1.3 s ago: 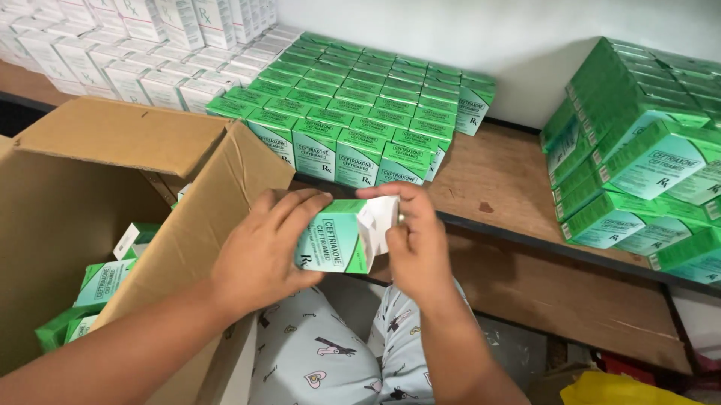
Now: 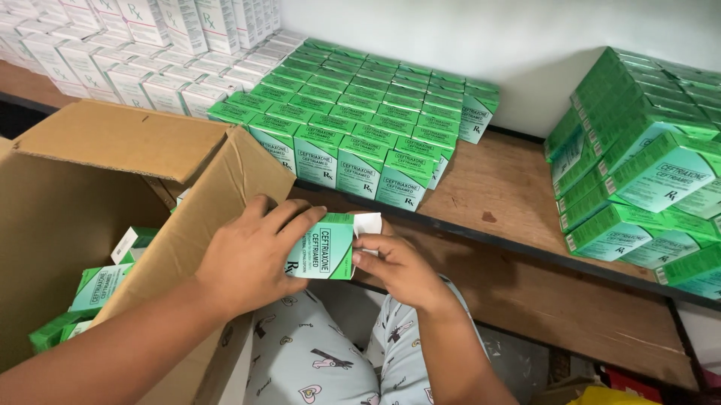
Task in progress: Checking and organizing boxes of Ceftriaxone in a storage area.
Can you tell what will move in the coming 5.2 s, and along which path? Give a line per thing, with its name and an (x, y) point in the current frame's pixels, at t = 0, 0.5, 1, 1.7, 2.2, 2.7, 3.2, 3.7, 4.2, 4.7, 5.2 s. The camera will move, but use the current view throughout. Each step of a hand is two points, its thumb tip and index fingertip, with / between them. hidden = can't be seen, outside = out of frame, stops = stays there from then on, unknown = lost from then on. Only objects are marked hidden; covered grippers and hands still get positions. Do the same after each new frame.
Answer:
green Ceftriaxone box: (324, 246) (310, 230) (311, 233) (319, 241) (318, 239) (319, 241) (316, 238) (316, 233) (327, 232) (337, 260) (337, 265)
white plastic tray with vials: hidden (371, 214) (365, 214) (375, 229) (396, 227) (388, 230) (367, 212) hidden hidden hidden hidden
folded white paper leaflet: hidden (358, 236) (354, 239) (409, 207) (451, 211) (428, 214) (371, 233) hidden hidden hidden hidden
left hand: (299, 280)/(324, 207) (292, 269)/(300, 192) (294, 272)/(301, 196) (307, 278)/(310, 201) (309, 278)/(311, 198) (308, 277)/(313, 201) (300, 274)/(303, 202) (313, 267)/(297, 194) (337, 285)/(295, 185) (331, 283)/(330, 227) (333, 288)/(321, 229)
right hand: (355, 256)/(342, 252) (410, 222)/(395, 215) (391, 228)/(370, 219) (419, 222)/(418, 212) (461, 233)/(459, 219) (438, 235)/(438, 223) (386, 230)/(398, 230) (351, 243)/(360, 224) (352, 256)/(365, 218) (367, 250)/(378, 213) (374, 249)/(373, 237)

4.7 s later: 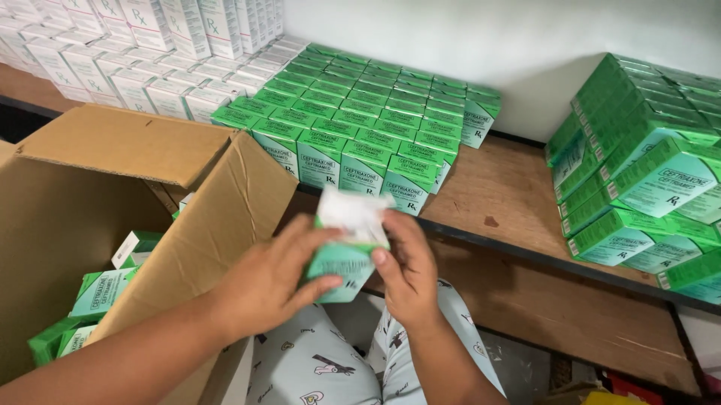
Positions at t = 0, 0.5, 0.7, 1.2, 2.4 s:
green Ceftriaxone box: (342, 263) (343, 267) (343, 267) (340, 269) (473, 133)
left hand: (336, 286)/(336, 230) (339, 291)/(329, 231) (338, 290)/(334, 228) (332, 290)/(326, 235) (456, 125)/(473, 109)
right hand: (373, 253)/(384, 216) (381, 252)/(379, 240) (373, 256)/(374, 245) (355, 294)/(365, 228) (465, 159)/(489, 127)

